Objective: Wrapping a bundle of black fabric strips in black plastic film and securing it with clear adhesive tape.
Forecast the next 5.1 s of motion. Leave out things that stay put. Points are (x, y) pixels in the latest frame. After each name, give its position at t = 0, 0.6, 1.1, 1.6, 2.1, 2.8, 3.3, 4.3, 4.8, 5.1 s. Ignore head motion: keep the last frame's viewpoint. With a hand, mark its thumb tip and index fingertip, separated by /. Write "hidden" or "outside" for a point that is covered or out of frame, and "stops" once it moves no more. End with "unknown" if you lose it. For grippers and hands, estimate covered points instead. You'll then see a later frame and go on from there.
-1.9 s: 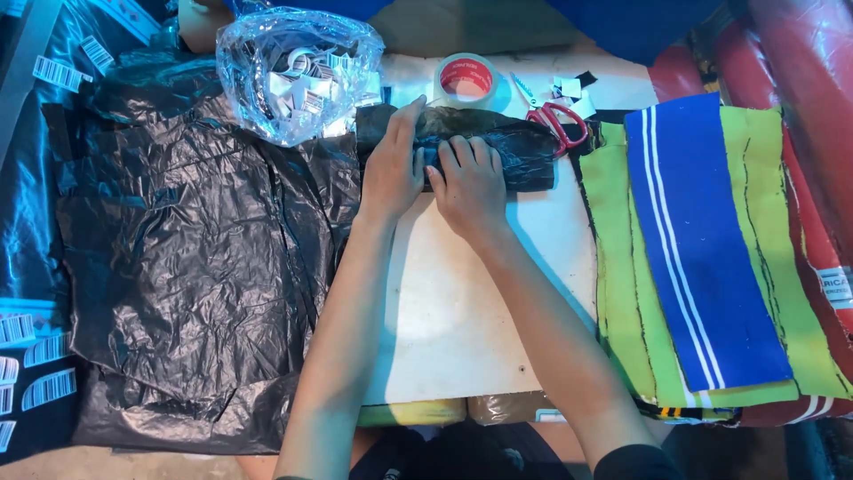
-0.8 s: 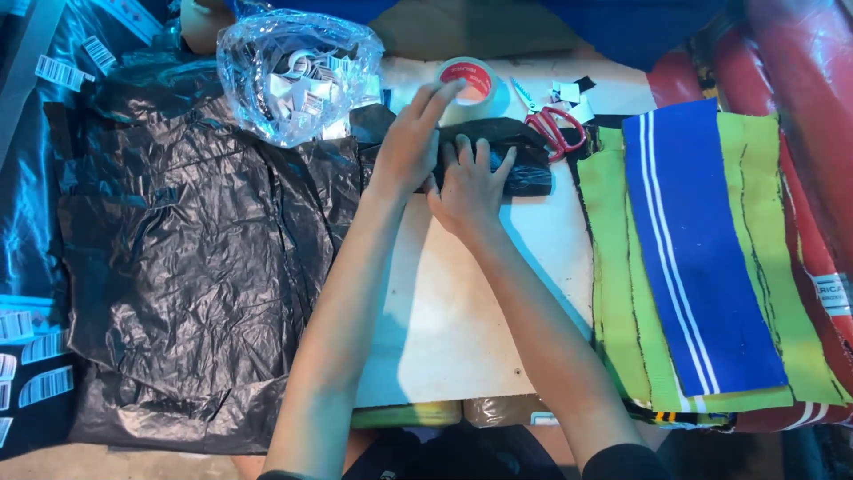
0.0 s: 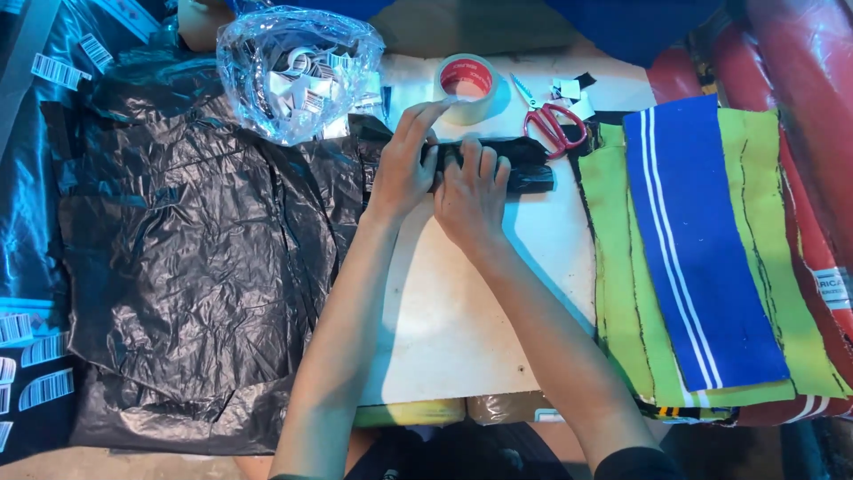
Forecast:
short strip of clear tape: hidden hidden hidden hidden hidden hidden hidden (467, 133) (459, 141) (443, 163)
left hand: (435, 143)/(450, 105) (379, 144)/(417, 95) (404, 153)/(420, 92) (431, 145)/(433, 101) (433, 146)/(437, 102) (435, 150)/(429, 99) (435, 154)/(434, 107) (431, 156)/(431, 149) (425, 164)/(429, 155) (423, 164)/(427, 155)
right hand: (441, 180)/(452, 180) (435, 174)/(447, 167) (437, 182)/(449, 167) (448, 181)/(455, 171) (475, 142)/(470, 137) (471, 154)/(477, 146) (442, 107)/(445, 85) (484, 127)/(480, 130) (475, 132)/(472, 138) (455, 156)/(454, 159)

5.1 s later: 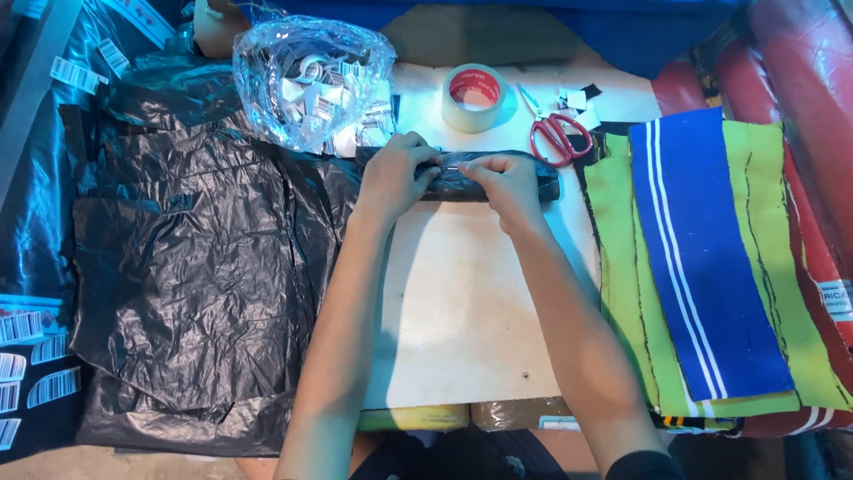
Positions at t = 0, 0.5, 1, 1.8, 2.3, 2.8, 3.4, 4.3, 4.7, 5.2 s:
short strip of clear tape: (452, 169) (460, 146) (453, 177) (455, 177) (459, 181) (454, 182) (453, 178) (454, 175) (456, 176) (456, 169)
left hand: (432, 170)/(436, 161) (433, 169)/(436, 163) (434, 169)/(437, 162) (448, 164)/(440, 161) (443, 173)/(437, 160) (443, 175)/(439, 161) (449, 165)/(438, 160) (443, 171)/(442, 152) (445, 182)/(443, 162) (448, 185)/(448, 161)
right hand: (464, 163)/(463, 166) (470, 143)/(473, 153) (466, 170)/(472, 179) (470, 174)/(468, 178) (475, 177)/(472, 180) (460, 176)/(491, 146) (458, 174)/(491, 144) (467, 175)/(461, 166) (472, 178)/(466, 163) (467, 183)/(465, 163)

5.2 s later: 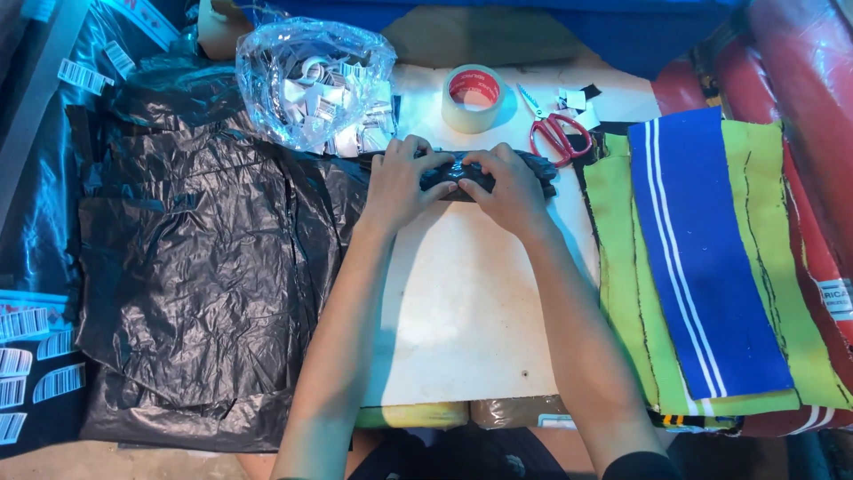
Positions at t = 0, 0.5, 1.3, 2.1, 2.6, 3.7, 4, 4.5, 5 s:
left hand: (446, 184)/(447, 161) (441, 190)/(443, 160) (441, 193)/(442, 162) (439, 193)/(439, 162) (441, 190)/(442, 161) (439, 193)/(440, 158) (443, 164)/(443, 138) (451, 164)/(449, 140) (419, 152)/(400, 155)
right hand: (465, 182)/(464, 162) (476, 189)/(473, 160) (450, 204)/(469, 155) (438, 205)/(466, 156) (436, 205)/(453, 164) (442, 186)/(469, 136) (450, 183)/(460, 148) (459, 184)/(475, 150) (527, 143)/(539, 132)

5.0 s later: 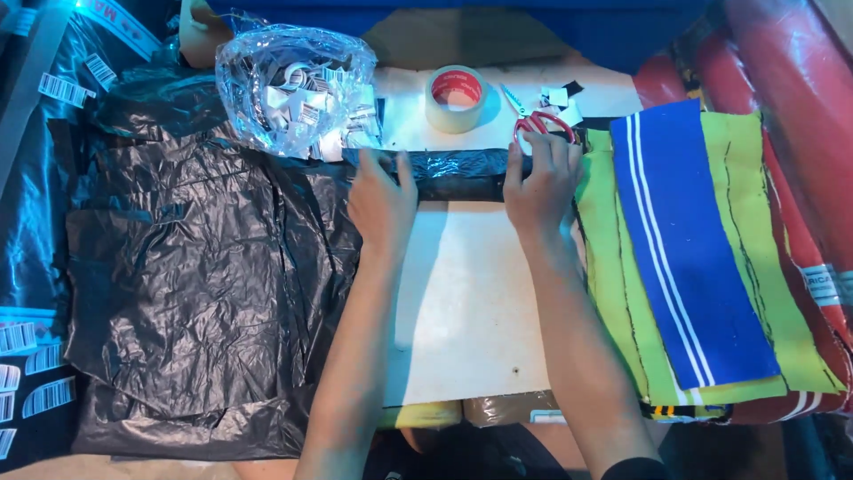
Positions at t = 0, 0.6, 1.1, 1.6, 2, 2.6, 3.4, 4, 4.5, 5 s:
bundle wrapped in black plastic film: (449, 175) (438, 155) (455, 144) (451, 156) (454, 162) (455, 177) stops
left hand: (406, 157)/(388, 160) (417, 154)/(381, 163) (413, 147)/(410, 148) (407, 145)/(388, 158) (400, 156)/(392, 148) (409, 187)/(420, 148) (442, 171)/(430, 150) (439, 167)/(422, 143) stops
right hand: (512, 145)/(523, 133) (467, 184)/(489, 169) (587, 150)/(515, 121) (514, 145)/(506, 138) (505, 147)/(512, 157) (491, 179)/(486, 139) (453, 183)/(458, 154) (463, 176)/(470, 149) stops

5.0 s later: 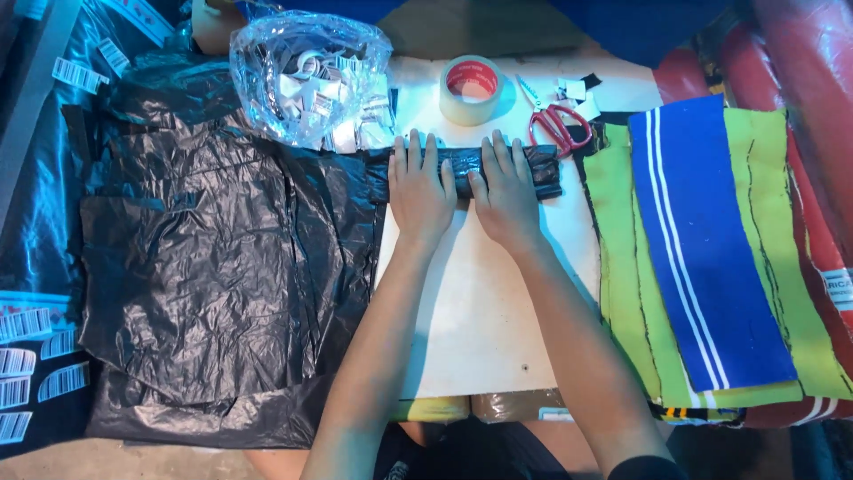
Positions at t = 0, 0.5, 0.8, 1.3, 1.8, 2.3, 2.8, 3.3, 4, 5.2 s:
clear tape roll with red core: (471, 89) (471, 89) (471, 89) (471, 89) (471, 89) (471, 89) (471, 89) (471, 89) (471, 89) (461, 131)
left hand: (446, 161)/(434, 137) (452, 157)/(447, 126) (447, 162)/(444, 137) (450, 159)/(440, 138) (455, 171)/(462, 145) (455, 181)/(461, 152) (456, 191)/(461, 152) (453, 184)/(457, 151) (453, 186)/(452, 144) (447, 153)/(431, 110)
right hand: (473, 171)/(482, 142) (468, 168)/(479, 132) (459, 183)/(463, 148) (458, 193)/(460, 157) (461, 196)/(471, 150) (462, 170)/(475, 149) (467, 171)/(475, 150) (471, 179)/(476, 150) (485, 162)/(478, 150) (495, 162)/(491, 158)

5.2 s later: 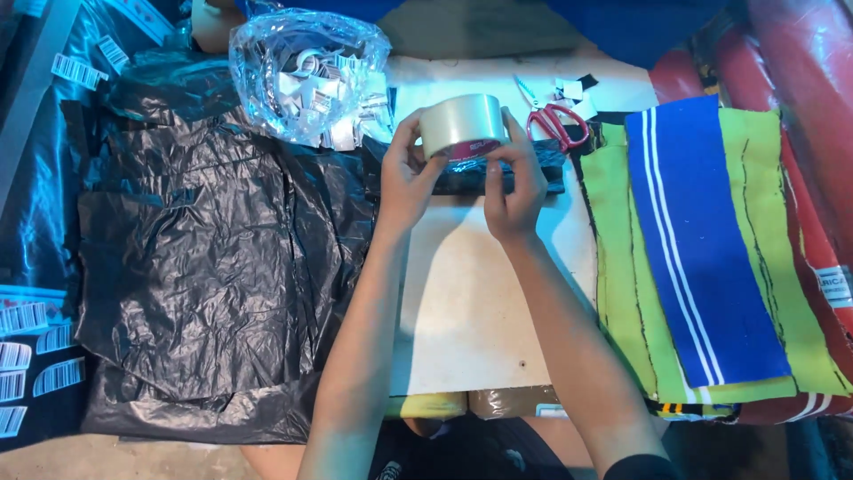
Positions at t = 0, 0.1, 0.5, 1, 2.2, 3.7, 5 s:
clear tape roll with red core: (461, 128) (461, 132) (463, 126) (451, 134) (455, 146) (490, 122) (488, 126)
left hand: (446, 150)/(432, 107) (442, 148)/(425, 104) (446, 147)/(416, 98) (457, 155)/(417, 105) (445, 143)/(430, 116) (484, 164)/(492, 153) (486, 167)/(495, 156)
right hand: (495, 159)/(491, 155) (489, 159)/(511, 140) (470, 161)/(507, 119) (465, 166)/(489, 126) (462, 166)/(494, 124) (502, 152)/(522, 109) (497, 152)/(512, 101)

